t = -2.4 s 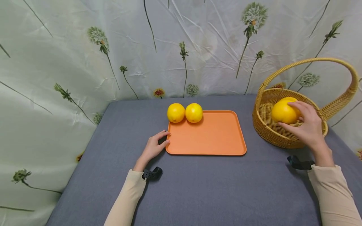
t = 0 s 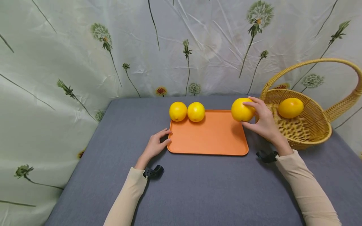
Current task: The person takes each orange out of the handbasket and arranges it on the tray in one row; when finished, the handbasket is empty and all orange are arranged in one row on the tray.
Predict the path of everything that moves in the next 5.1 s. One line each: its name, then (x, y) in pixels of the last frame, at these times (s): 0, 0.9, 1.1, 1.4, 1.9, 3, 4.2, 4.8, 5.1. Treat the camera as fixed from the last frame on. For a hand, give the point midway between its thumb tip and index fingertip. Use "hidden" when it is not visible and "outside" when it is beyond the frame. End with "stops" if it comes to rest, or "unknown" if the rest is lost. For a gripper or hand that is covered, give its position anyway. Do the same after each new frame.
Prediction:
yellow-orange orange: (243, 110) (228, 108) (226, 109) (223, 110) (217, 112) (214, 113) stops
right hand: (244, 114) (227, 112) (225, 112) (221, 113) (216, 114) (211, 112) (213, 111) (222, 108) (229, 106)

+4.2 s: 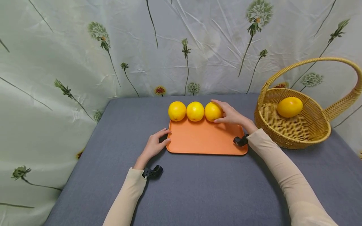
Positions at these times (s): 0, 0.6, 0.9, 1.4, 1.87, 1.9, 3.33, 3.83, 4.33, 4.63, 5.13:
right hand: (212, 111) (222, 107) (228, 106) (242, 103) (262, 100) (263, 99) (303, 88) (298, 93) (295, 98) (289, 102) (283, 110)

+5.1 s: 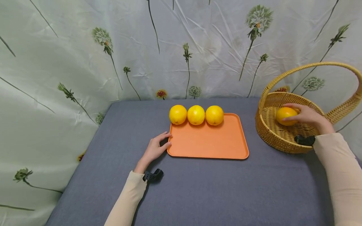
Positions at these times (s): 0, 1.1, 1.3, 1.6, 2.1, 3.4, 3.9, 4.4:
deeper-colored orange: (287, 116) (289, 107) (289, 107) (288, 108) (288, 110) (248, 120) (237, 120) hidden
right hand: (284, 113) (284, 106) (285, 106) (284, 108) (284, 112) (245, 125) (233, 122) unknown

